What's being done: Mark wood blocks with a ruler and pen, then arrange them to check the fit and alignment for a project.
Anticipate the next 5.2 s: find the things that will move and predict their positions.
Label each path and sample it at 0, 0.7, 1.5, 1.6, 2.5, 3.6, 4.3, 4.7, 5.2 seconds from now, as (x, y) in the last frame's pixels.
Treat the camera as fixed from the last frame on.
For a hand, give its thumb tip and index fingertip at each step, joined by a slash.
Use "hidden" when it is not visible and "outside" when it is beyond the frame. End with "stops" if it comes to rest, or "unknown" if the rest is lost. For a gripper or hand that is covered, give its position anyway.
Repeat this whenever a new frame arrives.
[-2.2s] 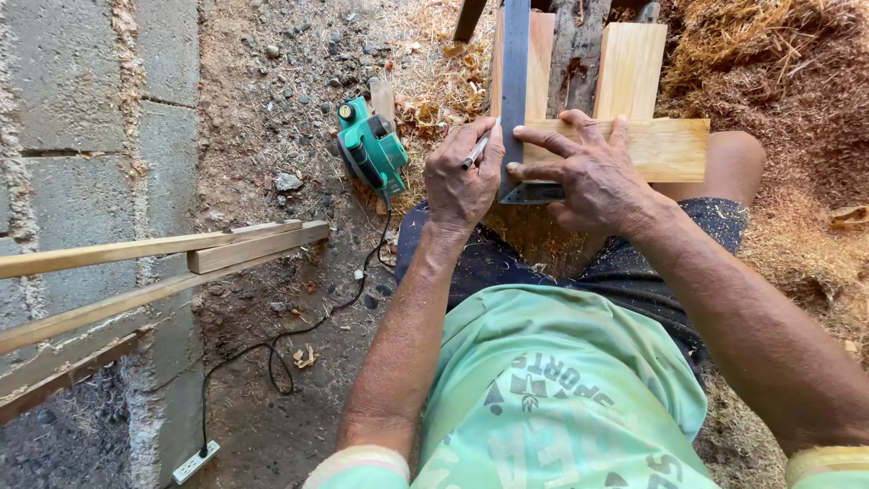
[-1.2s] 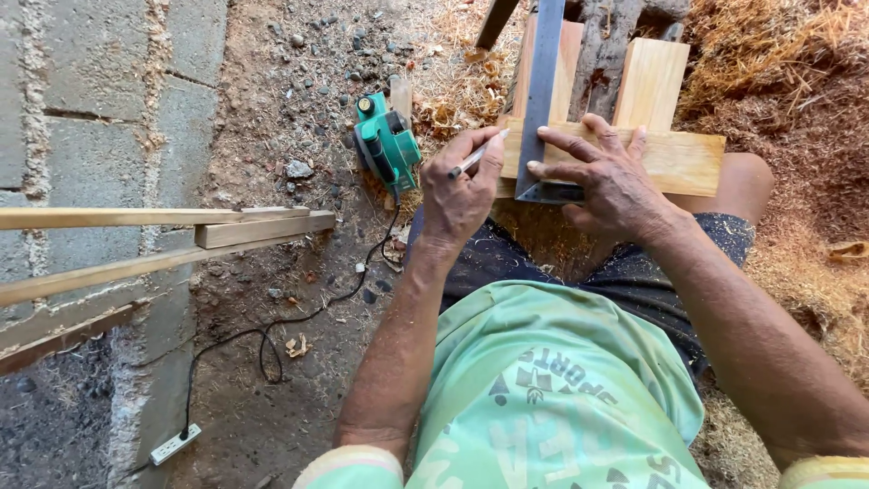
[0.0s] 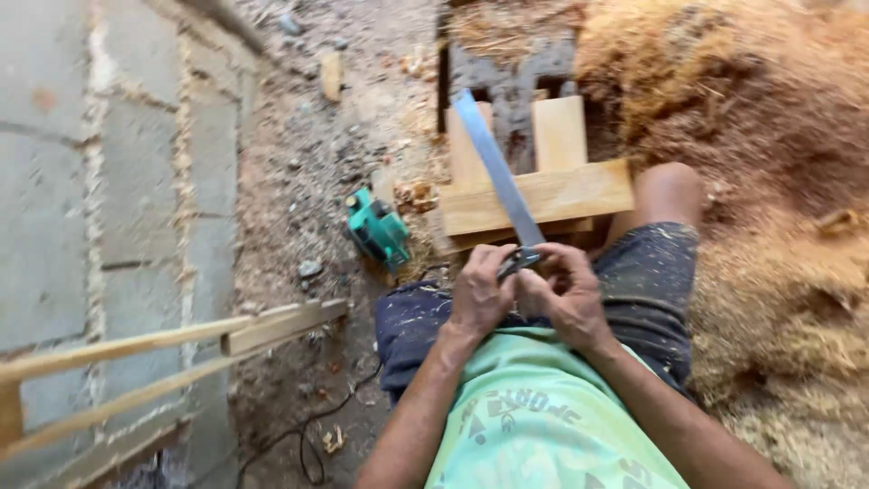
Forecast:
metal try square: (501, 179) (551, 154) (515, 150) (513, 151) (503, 162) stops
white pen with black end: (538, 222) (667, 191) (653, 208) (648, 211) (585, 185) (586, 193) (588, 194) (586, 197) (580, 199)
long yellowish wood block: (535, 197) (555, 200) (514, 200) (511, 203) (497, 200) (501, 199) stops
left hand: (519, 274)/(516, 248) (537, 247)/(559, 224) (494, 257)/(523, 215) (499, 256)/(525, 213) (485, 257)/(508, 219) (491, 253)/(509, 216) stops
right hand: (527, 280)/(538, 251) (665, 198)/(659, 191) (622, 211)/(624, 192) (635, 206)/(629, 189) (561, 203)/(567, 188) (557, 209)/(563, 200) stops

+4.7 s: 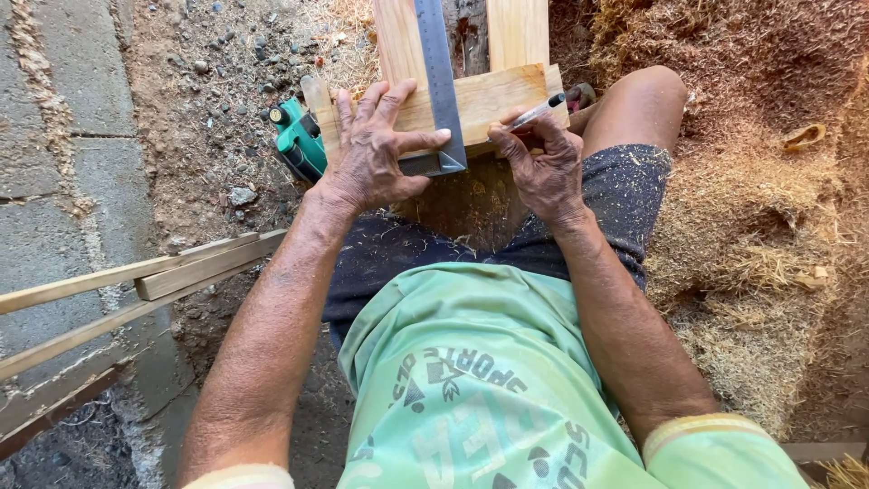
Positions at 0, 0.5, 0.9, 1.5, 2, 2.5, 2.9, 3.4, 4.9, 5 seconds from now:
metal try square: (440, 76) (440, 67) (437, 44) (462, 43) (463, 49) (463, 53) (461, 49) (461, 54) (472, 60) (471, 61)
white pen with black end: (532, 115) (524, 119) (521, 120) (521, 125) (520, 127) (581, 105) (525, 103) (520, 111) (566, 132) (565, 134)
left hand: (424, 188)/(446, 139) (425, 185)/(447, 138) (424, 184)/(449, 141) (448, 182)/(478, 137) stops
right hand: (495, 136)/(500, 125) (495, 135)/(501, 124) (496, 136)/(504, 123) (499, 142)/(504, 133) (497, 142)/(504, 136) (541, 105)/(543, 107) (506, 89)/(507, 78) (503, 100)/(498, 93) (534, 132)/(544, 127) (533, 133)/(544, 128)

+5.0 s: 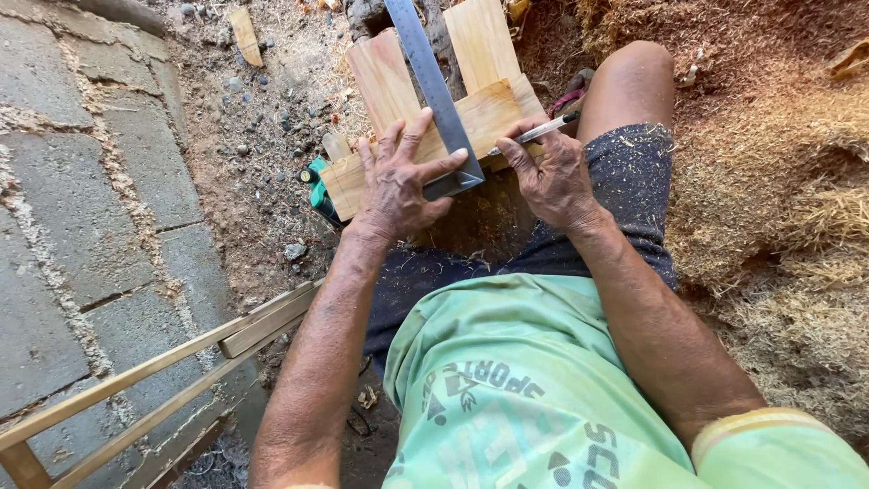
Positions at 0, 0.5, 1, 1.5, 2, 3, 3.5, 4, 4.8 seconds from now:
metal try square: (436, 92) (438, 92) (438, 92) (439, 93) (447, 93) (444, 84) (434, 75) (439, 76) (309, 188)
white pen with black end: (534, 134) (532, 134) (532, 137) (531, 137) (529, 139) (534, 135) (489, 108) (531, 163) (555, 127)
left hand: (448, 205)/(462, 158) (450, 205)/(462, 158) (450, 204)/(462, 158) (449, 202)/(463, 159) (456, 203)/(472, 155) (457, 202)/(473, 152) (458, 201)/(473, 154) (460, 202)/(475, 154) (330, 184)/(317, 183)
right hand: (503, 143)/(514, 134) (501, 144)/(512, 135) (500, 146)/(508, 140) (498, 146)/(506, 143) (497, 148)/(504, 144) (496, 136)/(503, 130) (468, 105)/(468, 93) (509, 164)/(508, 158) (517, 101)/(514, 91)

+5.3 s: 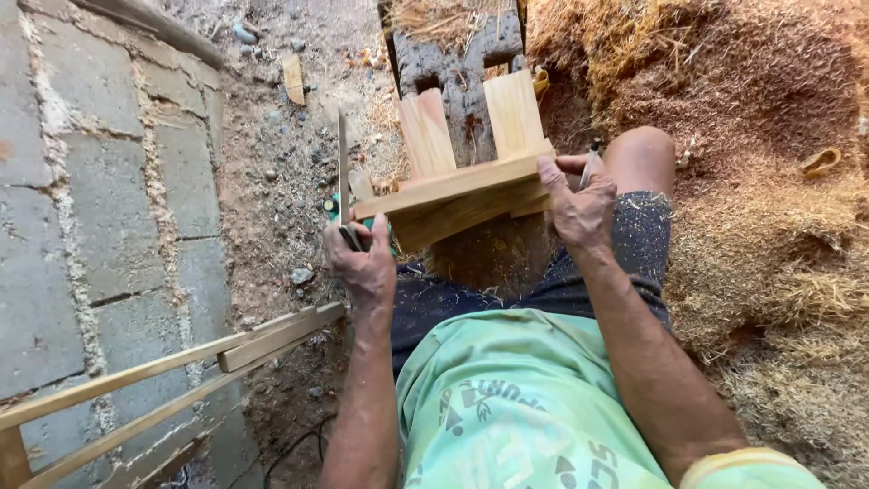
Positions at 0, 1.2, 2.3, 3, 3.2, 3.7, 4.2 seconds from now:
metal try square: (345, 183) (460, 100) (458, 115) stops
white pen with black end: (589, 166) (583, 158) (531, 142) (530, 145) stops
left hand: (379, 219)/(364, 231) (456, 209)/(476, 187) stops
right hand: (547, 161)/(555, 167) (542, 161)/(545, 147) (504, 162)/(515, 153) (504, 165)/(513, 155) stops

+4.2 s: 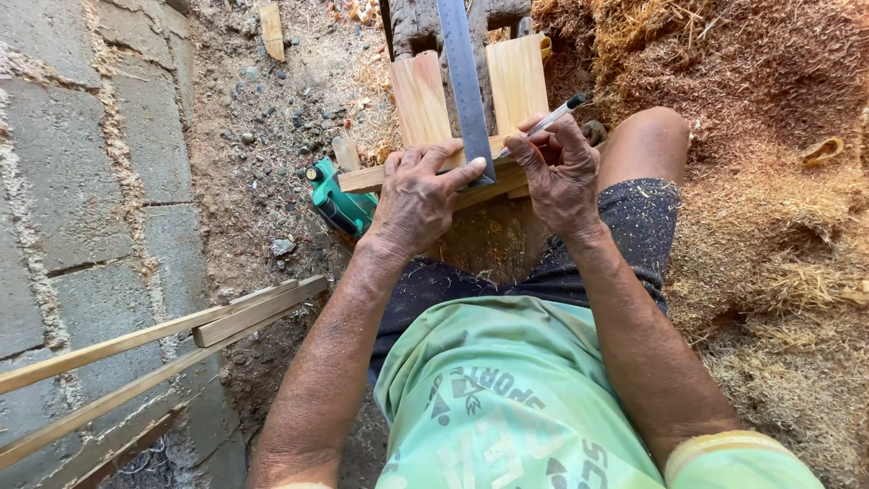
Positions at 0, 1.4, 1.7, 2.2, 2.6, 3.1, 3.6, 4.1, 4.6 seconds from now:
metal try square: (467, 87) (474, 86) (473, 83) (473, 85) (475, 83) (435, 87) (346, 133) (391, 139) (390, 131)
white pen with black end: (542, 126) (549, 133) (550, 155) (529, 172) (569, 191) (607, 130) (438, 184) (457, 176) (437, 207)
long yellowish wood block: (445, 167) (450, 168) (453, 167) (455, 164) (457, 164) (459, 166) (449, 174) (463, 182) (459, 180)
left hand: (449, 190)/(482, 168) (456, 192)/(490, 166) (456, 193)/(490, 166) (459, 190)/(491, 166) (458, 191)/(489, 167) (422, 202)/(445, 176) (360, 249)/(347, 243) (425, 232)/(410, 230) (439, 205)/(435, 198)
right hand: (511, 148)/(521, 139) (517, 151)/(524, 145) (528, 142)/(532, 137) (511, 166)/(510, 149) (541, 190)/(542, 182) (578, 143)/(564, 148) (445, 201)/(431, 163) (449, 196)/(437, 169) (450, 221)/(401, 197)

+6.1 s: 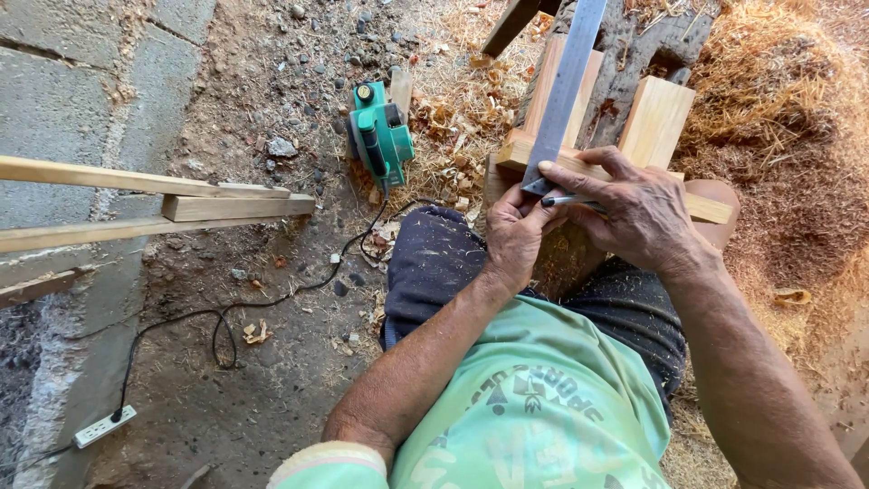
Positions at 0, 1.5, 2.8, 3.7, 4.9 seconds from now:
metal try square: (562, 98) (563, 99) (563, 104) (564, 106) (288, 273)
white pen with black end: (570, 201) (458, 196) (512, 166) (467, 206) (278, 318)
left hand: (554, 195)/(555, 182) (408, 164)/(434, 173) (526, 171)/(517, 146) (464, 188)/(470, 191) (303, 288)/(294, 300)
right hand: (571, 216)/(544, 170) (574, 216)/(546, 172) (564, 224)/(543, 177) (567, 224)/(550, 181) (583, 220)/(597, 153)

